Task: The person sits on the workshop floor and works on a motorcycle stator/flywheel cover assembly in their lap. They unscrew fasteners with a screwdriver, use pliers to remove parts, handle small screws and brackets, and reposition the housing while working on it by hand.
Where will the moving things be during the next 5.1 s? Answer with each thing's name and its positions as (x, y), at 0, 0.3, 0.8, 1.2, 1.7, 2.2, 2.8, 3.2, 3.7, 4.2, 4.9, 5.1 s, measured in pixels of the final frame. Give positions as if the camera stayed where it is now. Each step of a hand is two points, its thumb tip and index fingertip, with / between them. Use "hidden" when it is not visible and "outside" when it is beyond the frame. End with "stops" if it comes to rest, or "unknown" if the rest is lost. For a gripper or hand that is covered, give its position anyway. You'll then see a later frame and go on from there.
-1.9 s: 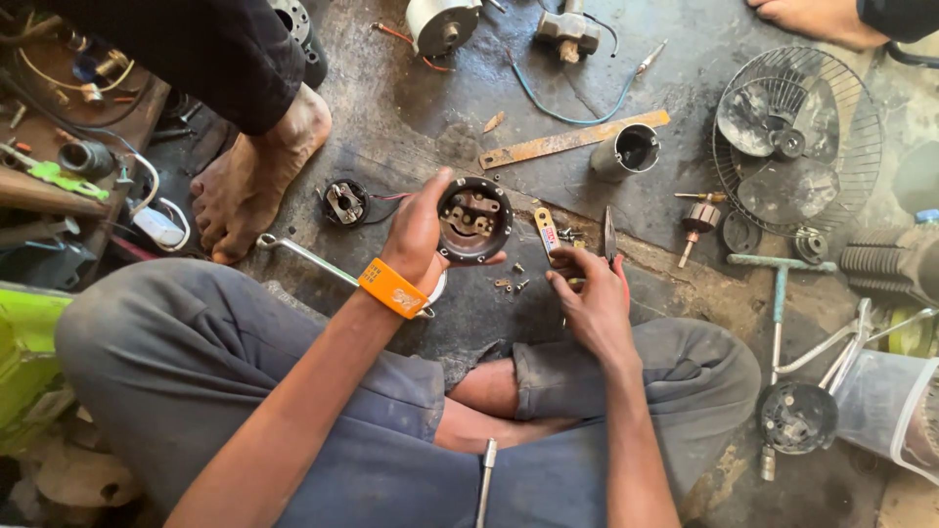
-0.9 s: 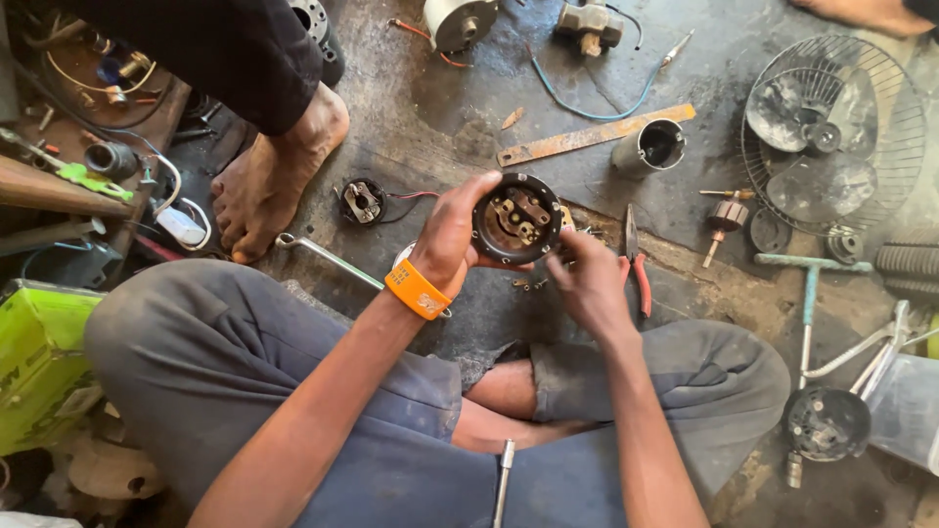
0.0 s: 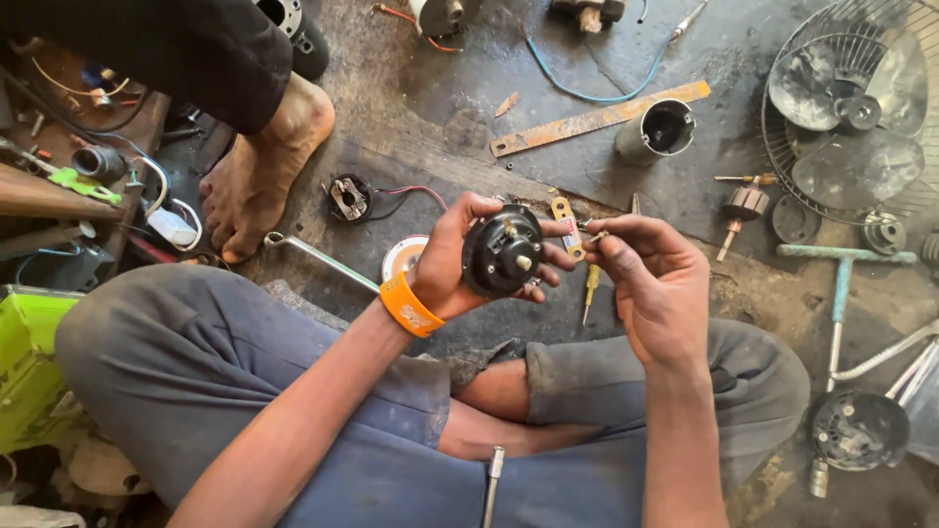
round black metal housing: (505, 252) (511, 256) (524, 258) (541, 247) (536, 241) (536, 245) (534, 238) (538, 237) (534, 234) (546, 247) (558, 255) (558, 255)
small silver screw: (597, 238) (570, 241) (554, 245) hidden hidden hidden hidden hidden hidden hidden hidden hidden
left hand: (495, 201)/(570, 231) (500, 206)/(575, 231) (521, 221)/(570, 218) (575, 280)/(551, 178) (567, 266)/(532, 206) (543, 239)/(538, 211) (550, 242)/(539, 210) (552, 246)/(541, 212) (557, 247)/(541, 205) (573, 275)/(543, 202) (581, 290)/(553, 217) (580, 288)/(552, 217)
right hand: (605, 244)/(601, 225) (583, 251)/(581, 232) (561, 259)/(565, 240) (578, 250)/(571, 234) (579, 246)/(573, 229) (568, 241)/(567, 229) (574, 239)/(567, 236) (579, 238)/(576, 240) (574, 245)/(571, 229) (582, 242)/(577, 224) (577, 246)/(565, 223) (574, 245)/(570, 220)

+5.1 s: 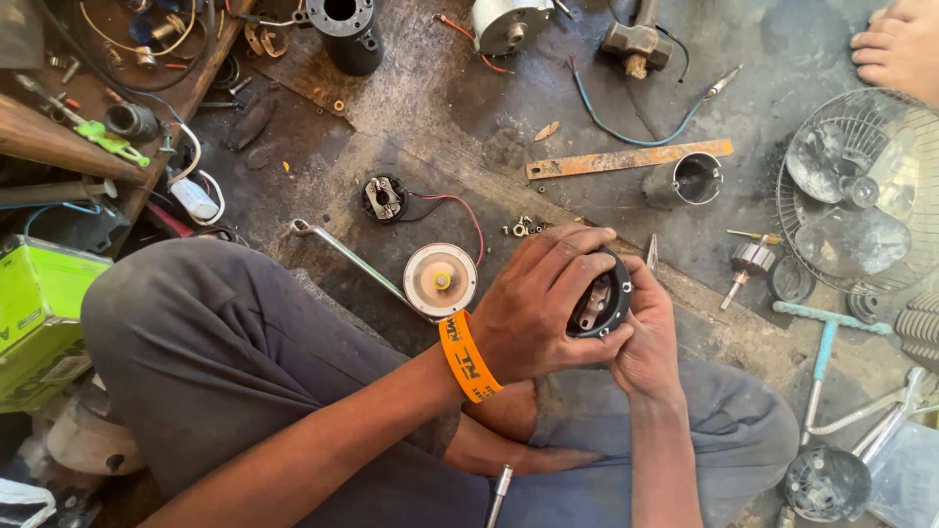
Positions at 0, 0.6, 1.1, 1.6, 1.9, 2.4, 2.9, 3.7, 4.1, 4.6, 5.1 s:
round black metal housing: (597, 295) (569, 267) (563, 275) (559, 278) (570, 282) (543, 274) (537, 263) (563, 282) (571, 299) (566, 294) (580, 282)
red-handled needle-nose pliers: (651, 257) (651, 257) (651, 257) (651, 257) (651, 257) (651, 257) (651, 257) (651, 257) (651, 257) (651, 257) (646, 295)
left hand: (623, 332)/(611, 262) (595, 273)/(584, 245) (569, 242)/(578, 250) (567, 241)/(565, 262) (585, 265)/(570, 257) (535, 225)/(575, 249) (530, 217)/(559, 236) (561, 281)/(560, 240) (581, 292)/(578, 249) (568, 258)/(585, 269) (546, 254)/(570, 242)
right hand: (608, 285)/(604, 260) (603, 278)/(601, 264) (588, 283)/(595, 267) (587, 283)/(585, 281) (594, 271)/(568, 271) (601, 273)/(582, 272) (634, 278)/(619, 278) (605, 292)/(598, 270) (608, 294)/(600, 274) (638, 286)/(622, 274) (625, 318)/(663, 319)

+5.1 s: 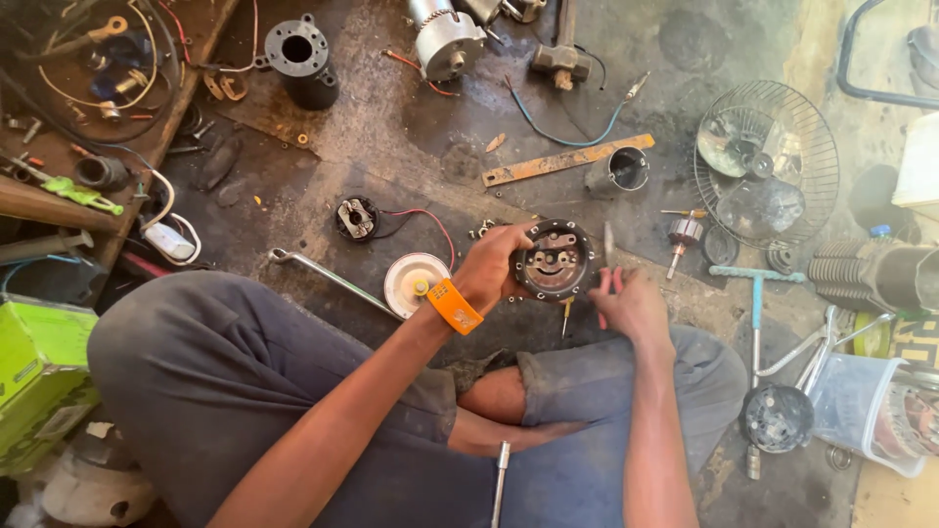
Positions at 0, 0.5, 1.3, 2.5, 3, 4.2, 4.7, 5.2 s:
round black metal housing: (553, 261) (558, 260) (566, 272) (527, 283) (527, 280) (550, 303) (566, 308) (556, 303)
red-handled needle-nose pliers: (609, 270) (648, 290) (592, 317) (549, 322) (557, 321) (570, 341) (588, 343) (577, 339)
left hand: (520, 240)/(539, 228) (544, 255)/(565, 234) (555, 261)/(579, 235) (525, 238)/(540, 243) (528, 238)/(539, 244) (552, 242)/(581, 274) (572, 299)/(603, 277) (555, 288)/(582, 277)
right hand: (595, 295)/(626, 290) (651, 309)/(627, 300) (588, 342)/(577, 321) (526, 335)/(528, 353) (540, 331)/(540, 348) (554, 368)/(553, 341) (570, 374)/(564, 368) (557, 358)/(556, 366)

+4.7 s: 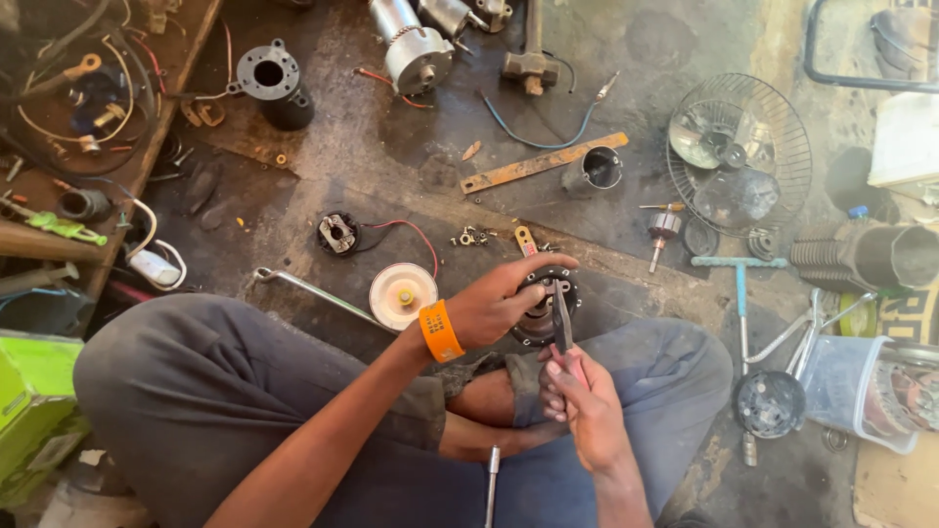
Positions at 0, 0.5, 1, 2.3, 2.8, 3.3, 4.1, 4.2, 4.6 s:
red-handled needle-nose pliers: (565, 337) (557, 335) (549, 330) (610, 292) (586, 261) stops
left hand: (548, 295)/(577, 273) (533, 287)/(558, 274) (528, 285)/(550, 273) (520, 259)/(556, 274) (523, 263)/(536, 271) (540, 277)/(559, 273) (538, 283)/(560, 265) (535, 282)/(561, 268) (535, 305)/(562, 255)
right hand: (553, 370)/(548, 364) (540, 355)/(540, 363) (543, 352)/(542, 350) (600, 295)/(593, 297) (590, 266)/(600, 243) (585, 286)/(581, 267) (584, 296)/(577, 288) (585, 296)/(577, 288) (584, 300)/(582, 282)

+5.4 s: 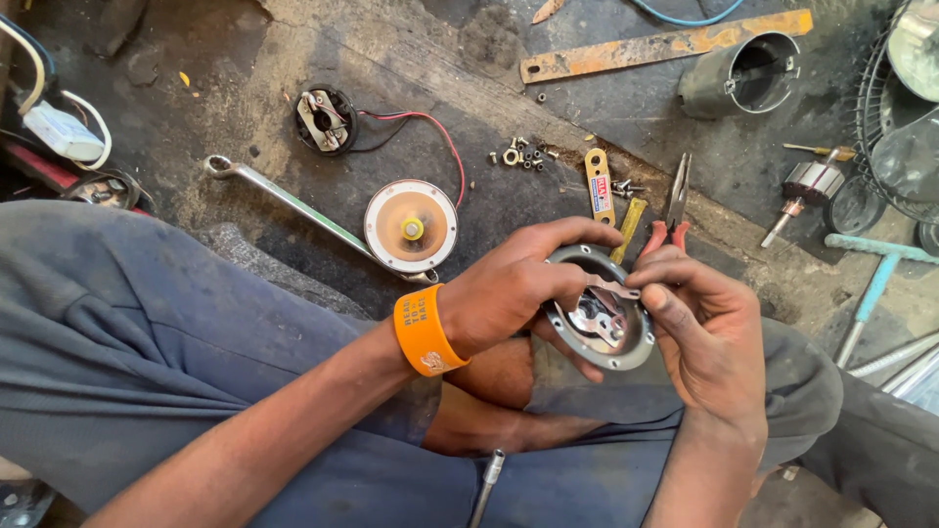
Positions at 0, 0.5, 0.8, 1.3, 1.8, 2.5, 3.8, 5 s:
round black metal housing: (599, 307) (584, 309) (568, 317) (563, 309) (562, 310) (565, 303) (568, 290) (583, 291)
left hand: (575, 287)/(624, 244) (568, 304)/(642, 241) (580, 271)/(607, 255) (577, 277)/(577, 253) (579, 269)/(581, 262) (570, 249)/(564, 241) (587, 260)/(603, 237) (602, 281)/(617, 254)
right hand: (649, 298)/(639, 281) (638, 307)/(639, 260) (617, 316)/(592, 276) (599, 302)/(573, 271) (582, 313)/(566, 274) (589, 304)/(571, 260) (604, 293)/(591, 244) (609, 290)/(602, 252)

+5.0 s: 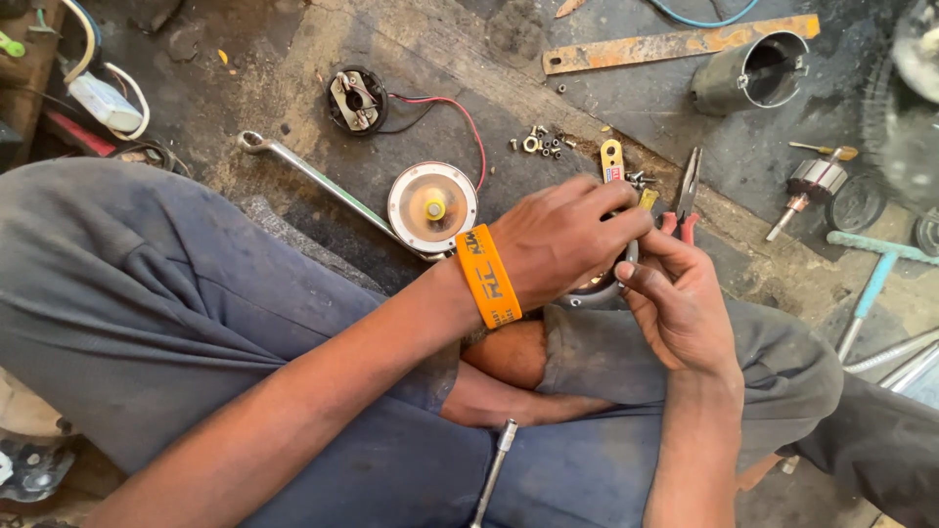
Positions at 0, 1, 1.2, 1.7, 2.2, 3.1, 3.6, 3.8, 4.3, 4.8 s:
round black metal housing: (599, 267) (598, 225) (597, 227) (600, 235) (602, 234) (591, 231) (609, 227) stops
left hand: (618, 254)/(634, 228) (596, 194)/(599, 212) (599, 188)/(599, 216) (599, 192)/(595, 223) (603, 196)/(599, 224) (602, 217)/(605, 198) (612, 218)/(628, 185) (618, 219)/(624, 177) (612, 226)/(618, 203) (615, 222)/(621, 190)
right hand: (622, 268)/(615, 233) (644, 231)/(655, 207) (629, 239)/(628, 222) (610, 240)/(616, 219) (611, 242)/(617, 223) (619, 244)/(616, 223) (661, 255)/(667, 235) (643, 258)/(654, 231) (625, 249)/(635, 233) (634, 237)/(644, 226)

